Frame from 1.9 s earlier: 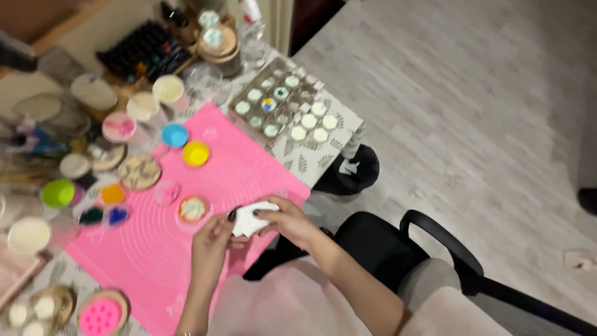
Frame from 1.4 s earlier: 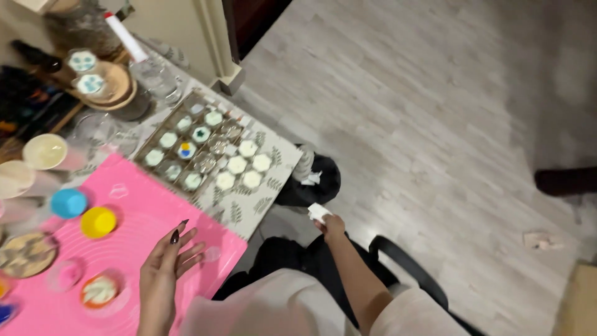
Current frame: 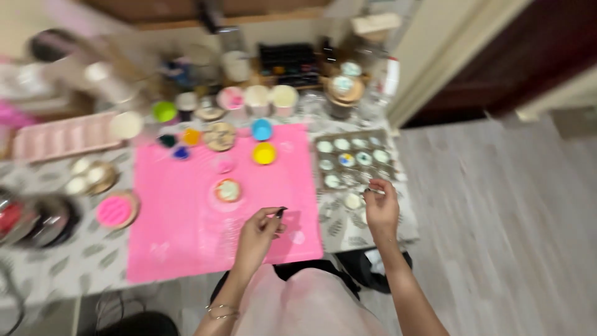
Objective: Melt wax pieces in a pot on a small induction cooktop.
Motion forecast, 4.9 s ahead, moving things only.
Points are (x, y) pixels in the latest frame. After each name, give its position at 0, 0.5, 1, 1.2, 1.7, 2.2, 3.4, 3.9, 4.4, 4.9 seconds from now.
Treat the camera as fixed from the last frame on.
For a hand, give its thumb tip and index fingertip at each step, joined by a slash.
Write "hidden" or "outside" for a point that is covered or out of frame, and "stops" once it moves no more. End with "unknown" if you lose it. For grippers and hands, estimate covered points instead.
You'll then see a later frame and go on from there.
steel melting pot with wire handle: (7, 217) (7, 217) (7, 217) (7, 217) (7, 217) (7, 217) (44, 224) (43, 224) (49, 223) (48, 224)
left hand: (277, 220)/(280, 212) (198, 226)/(204, 216) (162, 237)/(166, 226) (155, 239)/(159, 228) (165, 224)/(168, 212) (145, 247)/(165, 237) (70, 271)/(69, 285) stops
right hand: (368, 195)/(373, 184) (285, 210)/(283, 205) (240, 194)/(237, 188) (231, 191)/(228, 186) (254, 189)/(250, 185) (241, 196)/(237, 194) (170, 235)/(171, 235) (163, 236)/(167, 234) (163, 239)/(168, 234) (152, 226)/(157, 221)

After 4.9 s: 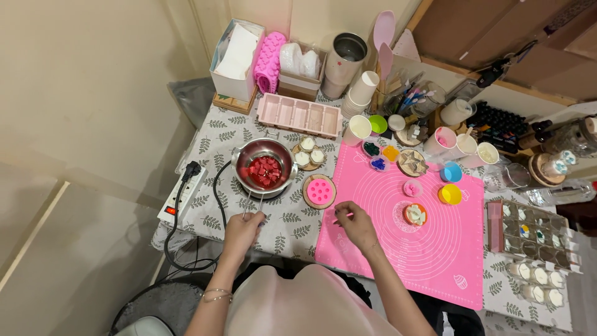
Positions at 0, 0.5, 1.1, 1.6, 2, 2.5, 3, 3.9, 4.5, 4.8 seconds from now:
clear stirring rod: hidden hidden hidden hidden (405, 138) (300, 162) (278, 165) (275, 162) stops
left hand: (262, 215)/(260, 226) (261, 217)/(260, 229) (260, 218)/(261, 228) (266, 222)/(266, 237) (266, 219)/(266, 232) (264, 217)/(262, 229) (263, 214)/(258, 217) stops
right hand: (337, 213)/(336, 209) (363, 181)/(360, 179) (388, 104)/(389, 99) (393, 85)/(394, 86) (427, 119)/(415, 122) (331, 155)/(322, 155) (294, 162)/(290, 160) (284, 157)/(283, 157) (282, 163)/(280, 162) (287, 159)/(284, 160)

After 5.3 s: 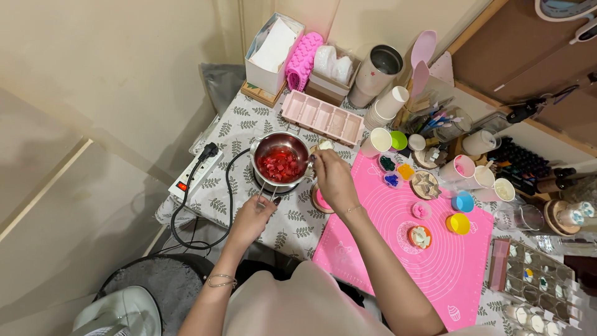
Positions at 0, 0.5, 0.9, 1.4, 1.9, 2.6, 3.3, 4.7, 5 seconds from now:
clear stirring rod: (302, 164) (294, 160) (299, 161) (302, 162) (296, 157) (292, 156) (295, 156) (295, 156) (291, 157)
right hand: (314, 158)/(312, 158) (311, 156)/(308, 155) (311, 160)/(308, 159) (314, 159)/(310, 156) (313, 156)/(310, 155) (306, 154)/(304, 154) (309, 151)/(308, 151) (303, 148)/(303, 148) (300, 153)/(300, 154)

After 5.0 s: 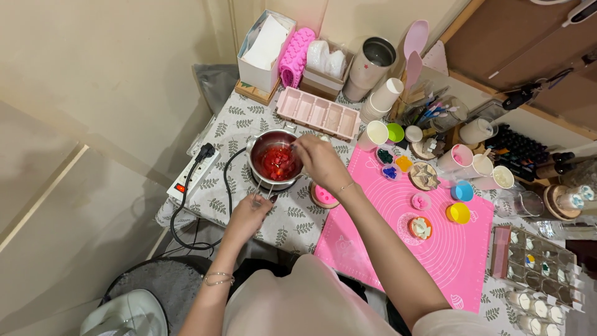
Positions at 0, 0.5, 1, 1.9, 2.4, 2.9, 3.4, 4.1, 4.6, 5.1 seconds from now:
clear stirring rod: (285, 151) (293, 152) (296, 157) (297, 159) (289, 158) (287, 158) (287, 156) (288, 152) (287, 150) (290, 156)
left hand: (271, 203)/(266, 206) (277, 229)/(269, 216) (300, 204)/(274, 196) (246, 210)/(252, 208) (271, 211)/(266, 209) (269, 211)/(264, 207) stops
right hand: (295, 147)/(295, 147) (303, 146)/(303, 146) (307, 151)/(306, 151) (307, 152)/(305, 153) (302, 152)/(300, 152) (297, 152)/(297, 156) (296, 150)/(296, 151) (298, 147)/(298, 148) (299, 143)/(298, 142) (300, 151)/(298, 153)

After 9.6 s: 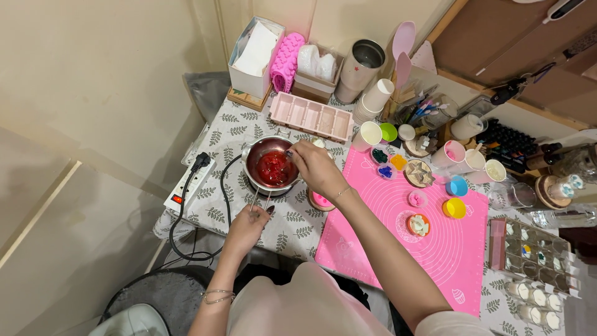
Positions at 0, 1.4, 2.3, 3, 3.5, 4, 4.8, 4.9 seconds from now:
right hand: (293, 152)/(293, 153) (301, 158)/(299, 157) (309, 164)/(306, 162) (304, 162)/(301, 161) (300, 163)/(297, 162) (302, 153)/(301, 152) (298, 155)/(299, 155) (296, 159)/(295, 158)

